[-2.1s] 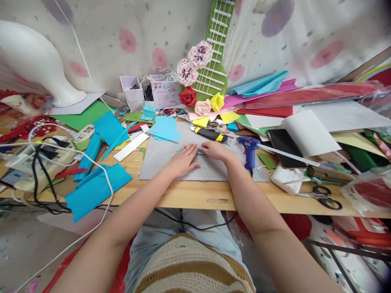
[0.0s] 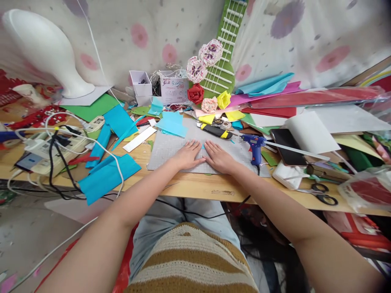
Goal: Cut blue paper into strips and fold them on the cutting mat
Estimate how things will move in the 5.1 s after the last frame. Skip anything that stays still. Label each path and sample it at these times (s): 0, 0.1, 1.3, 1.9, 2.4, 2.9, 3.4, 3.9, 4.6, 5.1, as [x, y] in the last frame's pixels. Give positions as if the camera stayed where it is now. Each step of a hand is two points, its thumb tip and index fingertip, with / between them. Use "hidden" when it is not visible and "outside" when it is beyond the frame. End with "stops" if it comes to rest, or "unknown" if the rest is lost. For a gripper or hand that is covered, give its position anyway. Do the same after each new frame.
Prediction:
folded light blue paper strip: [203, 150] [203, 149] [206, 148] [204, 146] [202, 146] [200, 145] [193, 137] [197, 122] [193, 121] [193, 121]
left hand: [205, 159]/[201, 144] [206, 159]/[201, 145] [205, 160]/[203, 146] [200, 158]/[195, 143] [196, 158]/[194, 143] [193, 146]/[193, 141] [185, 135]/[183, 137] [171, 133]/[173, 129] [181, 135]/[183, 135] [170, 148]/[176, 139]
right hand: [203, 157]/[203, 145] [203, 157]/[204, 145] [208, 159]/[206, 146] [214, 161]/[211, 146] [209, 149]/[207, 142] [205, 150]/[203, 146] [203, 139]/[205, 139] [205, 127]/[207, 123] [188, 138]/[186, 132] [201, 150]/[196, 153]

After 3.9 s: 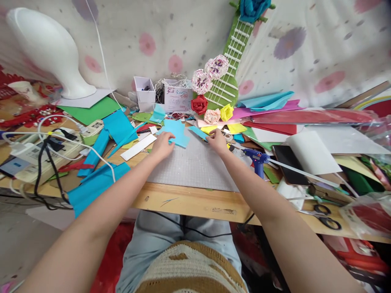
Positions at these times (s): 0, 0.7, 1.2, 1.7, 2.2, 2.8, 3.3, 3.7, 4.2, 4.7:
light blue paper piece: hidden hidden [184, 154] [192, 145] [204, 124] [166, 133] [172, 136] [174, 130] [191, 156] [196, 160]
stack of light blue paper pieces: [173, 132] [173, 132] [173, 132] [173, 130] [174, 130] [153, 123] [155, 135] [153, 135] [157, 132] [158, 133]
left hand: [172, 143]/[175, 139] [183, 145]/[184, 146] [170, 158]/[177, 149] [168, 134]/[160, 128] [169, 131]/[165, 129] [159, 133]/[153, 127] [169, 138]/[166, 133] [168, 147]/[169, 135] [170, 149]/[174, 143] [181, 155]/[185, 151]
right hand: [207, 138]/[209, 134] [190, 149]/[188, 142] [202, 162]/[197, 166] [204, 147]/[205, 147] [214, 129]/[215, 129] [179, 139]/[175, 132] [183, 135]/[182, 138] [188, 127]/[186, 128] [207, 154]/[208, 156] [202, 169]/[199, 159]

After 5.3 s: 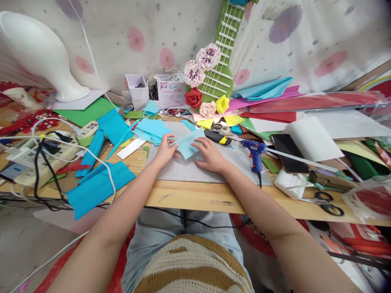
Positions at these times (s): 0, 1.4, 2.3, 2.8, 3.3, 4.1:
light blue paper piece: [189, 144] [189, 150] [189, 151] [189, 151] [189, 152] [194, 152]
left hand: [179, 144]/[175, 137] [177, 150]/[173, 134] [177, 147]/[175, 138] [176, 146]/[175, 142] [177, 146]/[178, 148] [190, 165]/[195, 155]
right hand: [195, 160]/[190, 145] [204, 150]/[205, 142] [204, 150]/[203, 143] stops

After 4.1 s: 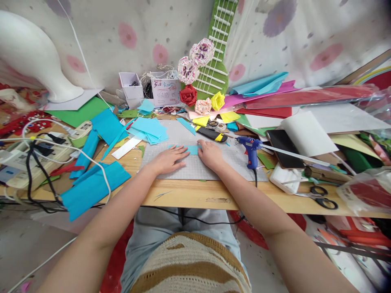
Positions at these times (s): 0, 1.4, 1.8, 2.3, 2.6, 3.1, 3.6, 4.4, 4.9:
light blue paper piece: [189, 151] [186, 149] [181, 150] [181, 150] [183, 150] [183, 150] [184, 143] stops
left hand: [186, 164]/[191, 154] [184, 160]/[189, 155] [175, 158]/[180, 154] [165, 149]/[168, 145] [177, 143]/[177, 141] [186, 148]/[182, 149] [177, 142]/[176, 142] [176, 156]/[177, 155] [175, 157]/[177, 155]
right hand: [200, 148]/[198, 143] [192, 157]/[187, 146] [190, 161]/[187, 149] [190, 160]/[187, 147] [196, 154]/[191, 142] [197, 153]/[191, 151] [194, 151]/[185, 147] [185, 156]/[186, 156] [184, 153]/[186, 155]

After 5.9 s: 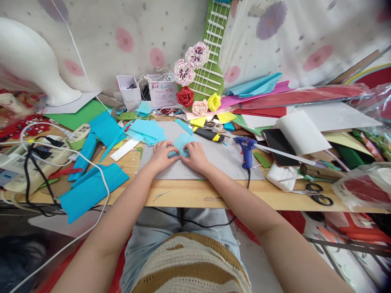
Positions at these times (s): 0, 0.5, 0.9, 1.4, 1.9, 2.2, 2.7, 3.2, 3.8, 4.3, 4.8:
light blue paper piece: [182, 144] [182, 146] [183, 144] [181, 146] [181, 146] [180, 144] [174, 144] stops
left hand: [178, 157]/[178, 154] [177, 158]/[179, 154] [180, 155]/[180, 154] [173, 160]/[175, 152] [175, 149]/[173, 141] [174, 148]/[171, 138] [173, 156]/[165, 139] [177, 154]/[176, 153] [175, 151]/[174, 145] [176, 152]/[175, 148] [177, 152]/[175, 151]
right hand: [181, 156]/[182, 151] [191, 154]/[189, 143] [184, 155]/[183, 144] [187, 155]/[187, 141] [191, 152]/[186, 141] [197, 153]/[190, 145] [186, 158]/[182, 153] [186, 156]/[180, 151] [182, 155]/[178, 148] stops

